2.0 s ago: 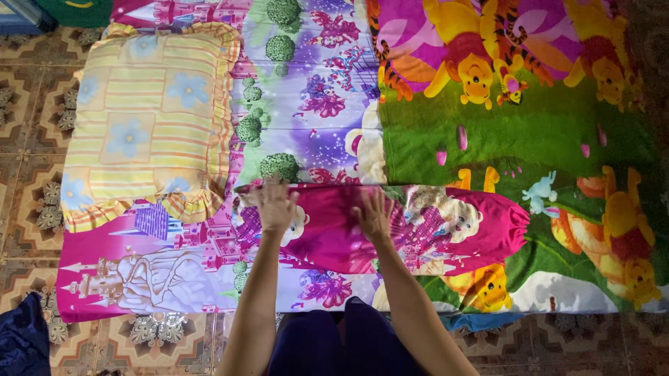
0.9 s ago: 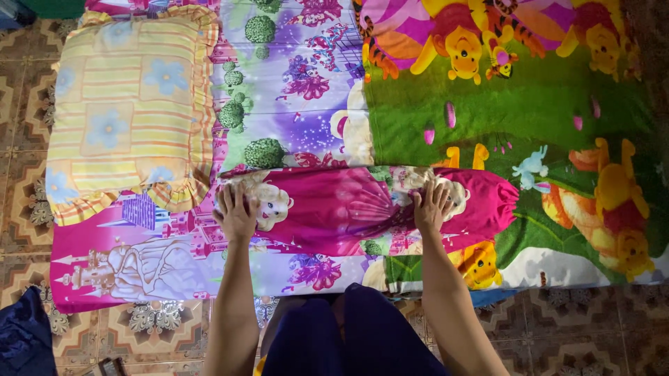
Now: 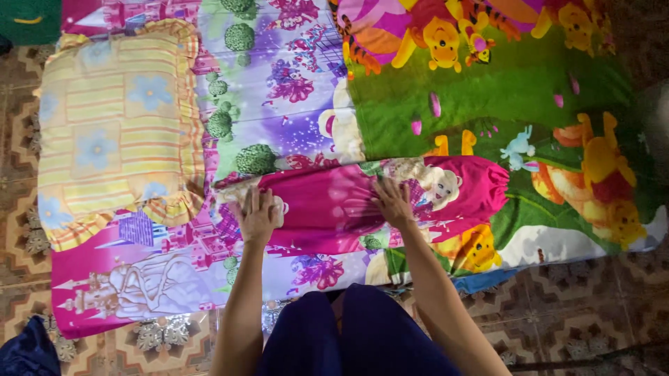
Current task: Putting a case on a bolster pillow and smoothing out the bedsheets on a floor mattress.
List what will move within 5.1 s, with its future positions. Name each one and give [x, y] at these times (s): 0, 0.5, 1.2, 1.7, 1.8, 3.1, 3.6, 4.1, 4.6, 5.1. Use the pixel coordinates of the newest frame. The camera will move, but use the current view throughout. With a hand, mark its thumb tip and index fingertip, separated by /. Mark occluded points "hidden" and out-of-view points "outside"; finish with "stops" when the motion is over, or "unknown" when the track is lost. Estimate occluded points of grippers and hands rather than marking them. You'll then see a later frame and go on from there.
pink princess-print bolster pillow: [360, 206] [356, 210] [358, 205] [357, 207] [357, 210] [376, 216] [373, 220] [369, 218] [372, 221] [363, 219]
left hand: [277, 207]/[270, 188] [267, 194]/[251, 184] [280, 193]/[257, 185] [331, 196]/[315, 183] [324, 200]/[309, 185] [277, 210]/[265, 192] [282, 195]/[257, 183] [290, 217]/[279, 197] [253, 210]/[240, 197] [318, 216]/[311, 195]
right hand: [372, 198]/[374, 178] [432, 191]/[450, 172] [464, 162]/[482, 154] [398, 186]/[402, 169] [404, 188]/[407, 171] [379, 203]/[383, 184] [360, 193]/[375, 176] [369, 203]/[375, 184] [414, 192]/[431, 179] [346, 215]/[347, 192]

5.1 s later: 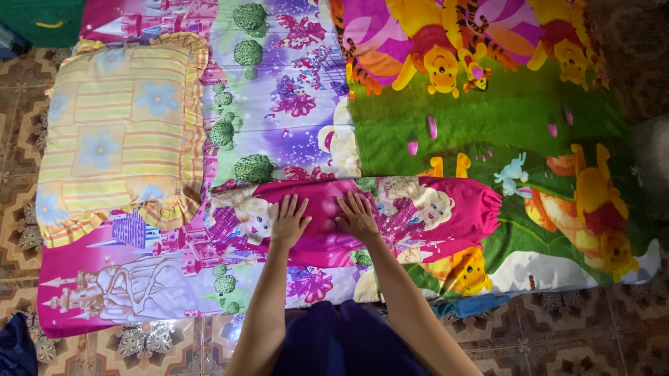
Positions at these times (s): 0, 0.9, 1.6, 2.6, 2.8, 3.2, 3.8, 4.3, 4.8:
left hand: [309, 215]/[304, 194] [247, 195]/[221, 184] [256, 191]/[247, 184] [273, 191]/[265, 187] [297, 211]/[289, 191] [247, 202]/[232, 186] [280, 211]/[266, 193] [243, 203]/[225, 193] [302, 203]/[288, 188]
right hand: [337, 216]/[340, 194] [385, 192]/[403, 178] [353, 199]/[359, 184] [340, 198]/[347, 182] [336, 210]/[342, 189] [396, 203]/[405, 187] [375, 202]/[382, 184] [431, 197]/[448, 190] [349, 198]/[364, 182]

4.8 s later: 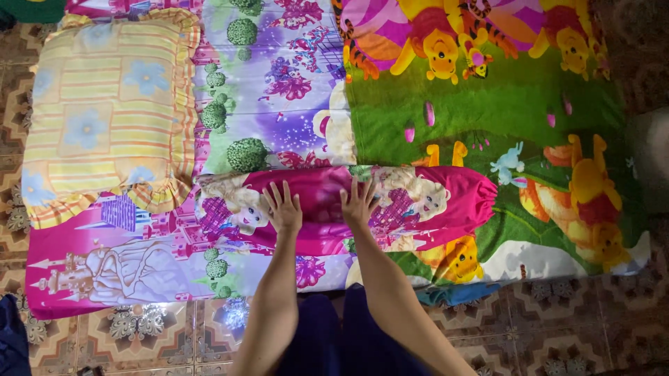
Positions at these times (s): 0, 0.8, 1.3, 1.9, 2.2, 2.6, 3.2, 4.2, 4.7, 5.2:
left hand: [295, 193]/[281, 177] [232, 195]/[200, 194] [303, 212]/[292, 193] [230, 204]/[210, 190] [278, 195]/[255, 178] [292, 213]/[283, 192] [271, 209]/[257, 191] [300, 187]/[276, 172] [325, 161]/[315, 152] [352, 148]/[342, 134]
right hand: [343, 188]/[359, 172] [398, 191]/[421, 182] [331, 209]/[335, 188] [406, 200]/[416, 187] [362, 192]/[379, 174] [334, 215]/[336, 192] [435, 196]/[443, 177] [438, 173]/[458, 158] [393, 156]/[405, 137] [383, 144]/[396, 126]

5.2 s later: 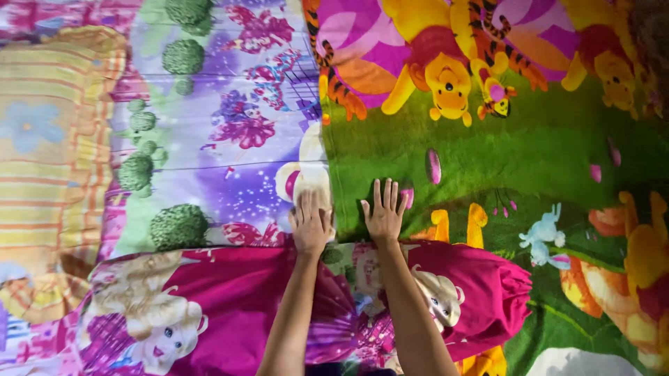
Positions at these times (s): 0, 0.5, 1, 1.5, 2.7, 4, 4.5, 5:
left hand: [325, 209]/[313, 192] [315, 199]/[305, 183] [318, 168]/[306, 145] [311, 169]/[301, 146] [306, 172]/[296, 150] [304, 172]/[295, 150] [307, 84]/[303, 76] [317, 76]/[311, 78]
right hand: [363, 201]/[378, 180] [361, 202]/[375, 181] [365, 202]/[379, 181] [358, 145]/[378, 124] [293, 144]/[295, 117] [347, 105]/[364, 85] [349, 109]/[365, 90] [352, 110]/[370, 91]

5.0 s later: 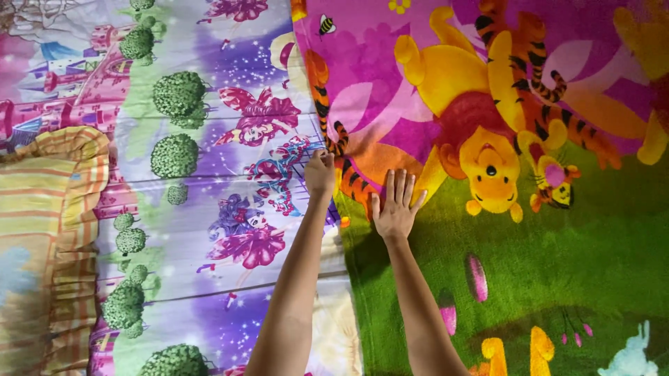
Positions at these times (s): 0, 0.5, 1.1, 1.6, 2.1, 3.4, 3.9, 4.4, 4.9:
left hand: [333, 153]/[327, 154] [333, 147]/[320, 131] [347, 169]/[336, 141] [322, 202]/[305, 177] [318, 214]/[304, 196] [307, 284]/[288, 260] outside outside outside
right hand: [374, 193]/[393, 170] [374, 194]/[393, 171] [374, 193]/[393, 170] [372, 192]/[391, 168] [370, 192]/[388, 170] [358, 316]/[376, 283] outside outside outside

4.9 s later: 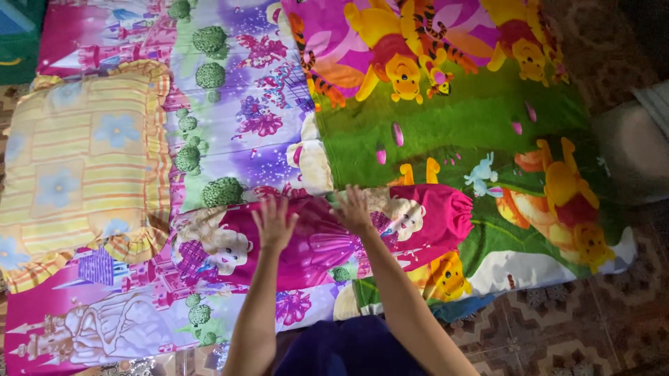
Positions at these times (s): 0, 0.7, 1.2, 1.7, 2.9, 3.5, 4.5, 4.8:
left hand: [293, 213]/[277, 196] [233, 223]/[221, 209] [213, 228]/[196, 216] [218, 230]/[199, 217] [231, 230]/[211, 216] [280, 228]/[273, 211] [301, 211]/[281, 200] [281, 220]/[262, 206]
right hand: [336, 205]/[344, 187] [389, 205]/[402, 187] [448, 208]/[459, 206] [459, 206]/[461, 208] [408, 206]/[420, 187] [348, 219]/[354, 198] [325, 212]/[337, 195] [344, 207]/[357, 193]

